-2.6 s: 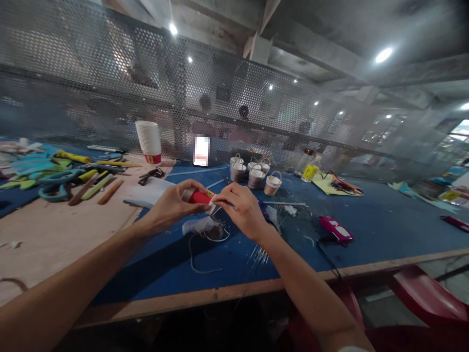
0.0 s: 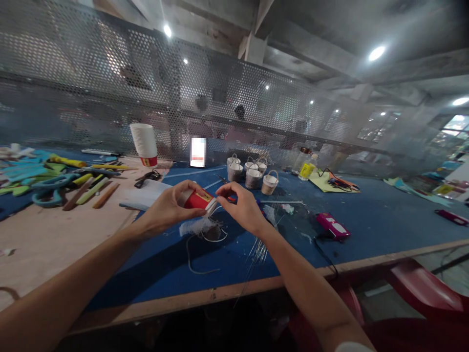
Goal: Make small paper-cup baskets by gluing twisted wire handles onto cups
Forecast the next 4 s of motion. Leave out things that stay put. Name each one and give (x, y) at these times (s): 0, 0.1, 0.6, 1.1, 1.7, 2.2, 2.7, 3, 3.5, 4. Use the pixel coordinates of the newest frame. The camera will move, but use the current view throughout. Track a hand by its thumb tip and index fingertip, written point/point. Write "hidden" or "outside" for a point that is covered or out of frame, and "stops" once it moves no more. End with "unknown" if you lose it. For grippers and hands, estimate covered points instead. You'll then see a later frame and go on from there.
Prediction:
left hand: (208, 211)/(202, 195) (208, 210)/(201, 195) (208, 210)/(201, 194) (204, 200)/(199, 189) (207, 202)/(201, 191) (207, 202)/(202, 191) (207, 202)/(201, 191) (207, 201)/(201, 190) (204, 198)/(200, 187) (205, 202)/(202, 186)

